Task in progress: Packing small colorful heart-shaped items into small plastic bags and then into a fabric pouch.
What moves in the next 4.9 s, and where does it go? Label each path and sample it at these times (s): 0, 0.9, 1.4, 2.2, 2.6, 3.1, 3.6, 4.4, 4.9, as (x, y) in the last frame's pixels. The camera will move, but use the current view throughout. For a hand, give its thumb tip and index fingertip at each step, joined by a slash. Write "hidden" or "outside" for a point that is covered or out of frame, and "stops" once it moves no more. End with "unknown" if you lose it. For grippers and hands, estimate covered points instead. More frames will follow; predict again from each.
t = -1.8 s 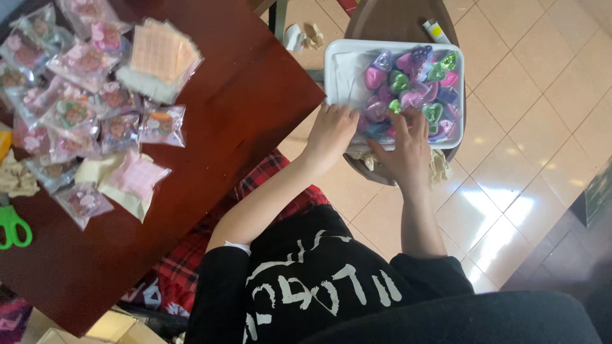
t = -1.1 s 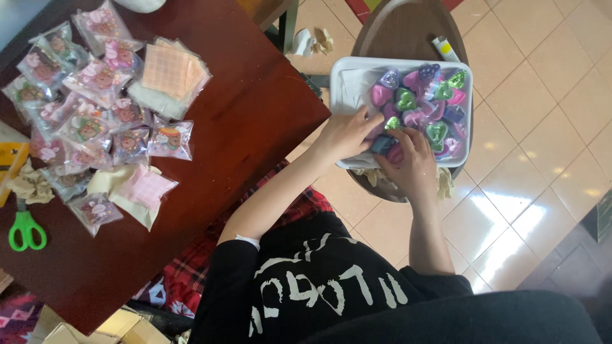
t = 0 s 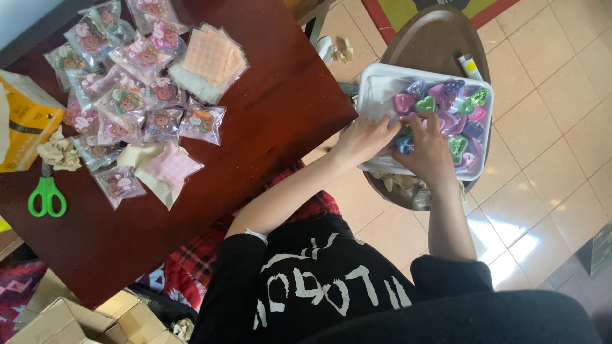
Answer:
light blue heart: hidden hidden hidden (110, 187) (128, 157) (129, 160) (122, 163) (148, 158) (149, 159)
blue heart: (405, 144) (274, 147) (256, 128) (235, 143) stops
green heart: (356, 133) (259, 143) (206, 153) stops
lilac heart: hidden (229, 164) (167, 211) (178, 202) stops
cream tissue: (148, 172) (148, 172) (148, 172) (181, 188) (153, 161) (162, 175) (155, 155) (178, 166) (184, 169)
left hand: (382, 137)/(392, 119) (253, 165)/(237, 147) (208, 200)/(183, 179) (126, 180)/(82, 160) (145, 160)/(101, 139) (152, 165)/(94, 162) (151, 165)/(78, 160) (166, 169)/(125, 160) (170, 169)/(131, 162)
right hand: (395, 154)/(404, 120) (279, 157)/(256, 132) (267, 138)/(246, 112) (167, 170)/(154, 159) (148, 122)/(148, 117) (142, 140)/(127, 142) (156, 140)/(127, 129) (162, 165)/(134, 144) (165, 165)/(136, 149)

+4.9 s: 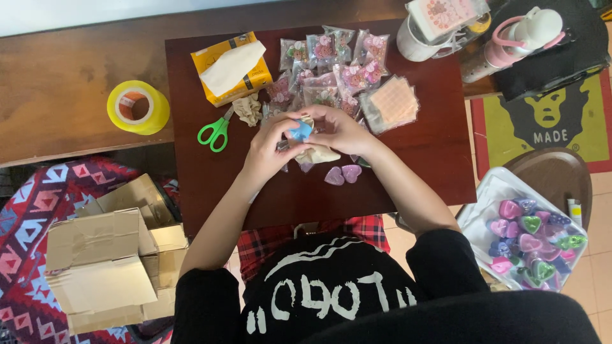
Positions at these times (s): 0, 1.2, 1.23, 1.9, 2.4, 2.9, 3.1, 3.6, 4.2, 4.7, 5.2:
light blue heart: (301, 130) (298, 160) (300, 161) (312, 160) (321, 119) (378, 98) (388, 92) (389, 86) (361, 81) (334, 97) (298, 99)
cream tissue: (320, 152) (312, 175) (312, 175) (316, 172) stops
small peach checkered plastic bag: (393, 100) (393, 100) (393, 100) (393, 100) (390, 98) (398, 102) (399, 102) (398, 101) (387, 91) (375, 96) (333, 77)
left hand: (310, 147)/(297, 126) (306, 169)/(304, 152) (309, 171)/(306, 153) (323, 172)/(318, 149) (330, 133)/(326, 113) (380, 105)/(382, 94) (389, 101)/(392, 82) (393, 96)/(389, 86) (367, 89)/(380, 77) (337, 107)/(358, 85) (301, 113)/(310, 86)
right hand: (306, 141)/(293, 118) (332, 179)/(329, 144) (334, 181)/(327, 148) (329, 182)/(325, 153) (395, 93)/(402, 78) (406, 86)/(410, 66) (415, 80)/(414, 64) (409, 81)/(411, 71) (402, 92)/(406, 73) (399, 94)/(403, 76) (378, 80)/(376, 69)

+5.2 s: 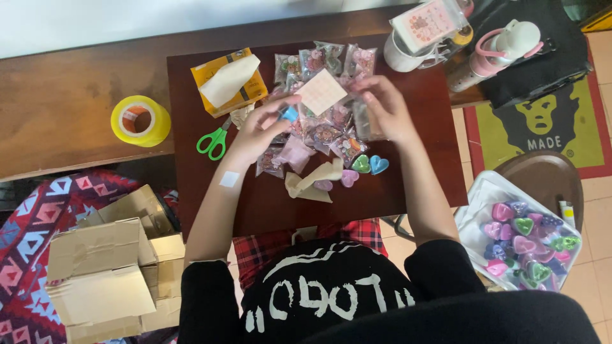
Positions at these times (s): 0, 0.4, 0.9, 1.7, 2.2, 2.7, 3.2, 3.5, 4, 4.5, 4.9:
light blue heart: (289, 114) (306, 129) (333, 112) (325, 120) (319, 131) (327, 125) (320, 125) (319, 132) (315, 141) (312, 130) (320, 120)
small peach checkered plastic bag: (320, 93) (325, 99) (307, 96) (304, 110) (302, 128) (295, 121) (298, 127) (303, 132) (320, 133) (304, 138) (319, 133)
left hand: (292, 126)/(299, 101) (312, 143)/(310, 109) (295, 125)/(289, 106) (305, 124)/(275, 89) (311, 141)/(304, 113) (303, 124)/(283, 101) (304, 129)/(300, 115) (303, 131)/(307, 118) (321, 146)/(322, 129) (320, 140)/(314, 119) (308, 130)/(305, 110)
right hand: (364, 94)/(362, 84) (317, 141)/(321, 116) (336, 123)/(334, 106) (333, 129)/(327, 112) (328, 139)/(321, 121) (335, 132)/(332, 115) (329, 132)/(324, 116) (328, 136)/(324, 123) (322, 138)/(325, 119) (324, 141)/(320, 118) (330, 129)/(332, 118)

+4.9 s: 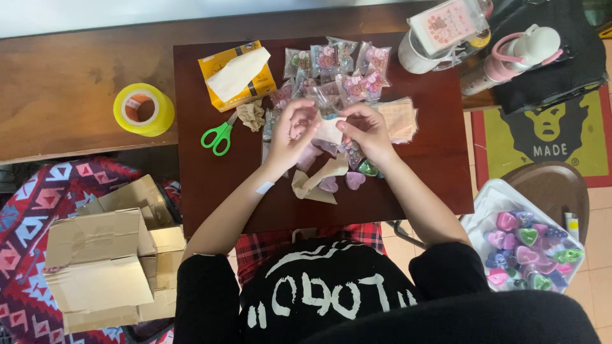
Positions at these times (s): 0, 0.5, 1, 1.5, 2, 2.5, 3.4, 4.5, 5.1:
light blue heart: (330, 117) hidden hidden hidden hidden (299, 92) (278, 114) stops
lilac heart: (328, 183) (328, 183) (328, 183) (328, 183) (328, 183) (328, 183) (331, 182) (319, 135) (307, 149)
cream tissue: (316, 180) (316, 180) (316, 180) (316, 180) (316, 180) (316, 180) (334, 177) (316, 133) (329, 139)
small peach checkered plastic bag: (329, 130) (328, 127) (330, 131) (328, 126) (332, 128) (295, 97) (279, 109) stops
left hand: (318, 126)/(316, 106) (313, 122)/(314, 112) (311, 122)/(311, 121) (315, 123)/(315, 108) (322, 135)/(323, 116) (291, 103)/(291, 91) (339, 200)/(343, 170) (318, 143)/(311, 111) (329, 152)/(325, 123)
right hand: (340, 126)/(342, 115) (347, 116)/(348, 116) (350, 118)/(350, 118) (345, 120)/(348, 115) (348, 120)/(352, 111) (355, 110)/(355, 101) (365, 97)/(365, 90) (329, 143)/(322, 120) (338, 137)/(334, 120)

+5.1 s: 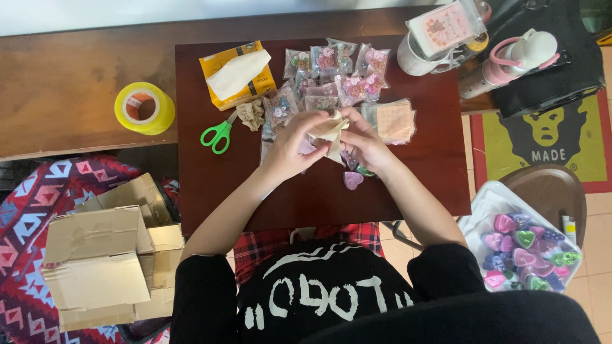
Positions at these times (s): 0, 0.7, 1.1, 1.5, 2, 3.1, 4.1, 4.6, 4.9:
pink heart: (353, 180) (353, 180) (353, 180) (353, 180) (353, 180) (353, 180) (330, 177) (336, 174) (336, 174)
lilac heart: (308, 144) (319, 141) (321, 142) (322, 143) (319, 137) (316, 130) (319, 125) (302, 117) (306, 116)
cream tissue: (331, 134) (337, 133) (338, 135) (339, 136) (333, 131) (313, 167) (322, 175) stops
left hand: (330, 148)/(326, 118) (330, 152)/(326, 121) (331, 152)/(329, 121) (330, 151)/(330, 123) (331, 152)/(310, 109) (315, 137)/(311, 115) (328, 134)/(310, 112) (303, 122)/(296, 105) (308, 125)/(299, 104)
right hand: (339, 133)/(335, 117) (340, 130)/(336, 122) (338, 133)/(335, 125) (335, 131)/(332, 123) (333, 140)/(325, 118) (319, 165)/(318, 148) (331, 187)/(326, 163) (393, 107)/(392, 97) (392, 102)/(391, 93)

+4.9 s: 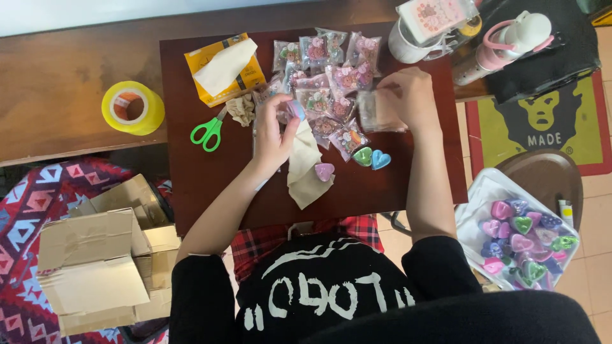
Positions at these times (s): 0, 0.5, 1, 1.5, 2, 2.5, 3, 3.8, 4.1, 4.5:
lilac heart: (294, 110) (347, 105) (370, 91) (368, 101) (377, 104) (360, 103) (359, 111) (318, 120) (318, 122) (303, 116)
small peach checkered plastic bag: (387, 108) (388, 106) (389, 110) (392, 103) (394, 99) (383, 108) (378, 106) (327, 109) (330, 111) (306, 91)
stack of empty plastic bags: (381, 112) (383, 109) (383, 113) (385, 113) (387, 113) (388, 113) (388, 112) (401, 112) stops
left hand: (296, 118)/(286, 97) (357, 121)/(355, 90) (377, 104)/(372, 84) (374, 118)/(369, 100) (377, 118)/(378, 108) (360, 109)/(363, 98) (354, 116)/(362, 102) (315, 128)/(317, 110) (315, 129)/(318, 116) (310, 130)/(303, 103)
right hand: (382, 93)/(381, 83) (399, 95)/(407, 80) (399, 96)/(404, 90) (396, 94)/(397, 81) (390, 82)/(395, 67) (381, 104)/(379, 94) (380, 103)/(379, 94) (350, 101)/(348, 96) (350, 95)/(352, 94) (317, 141)/(326, 117)

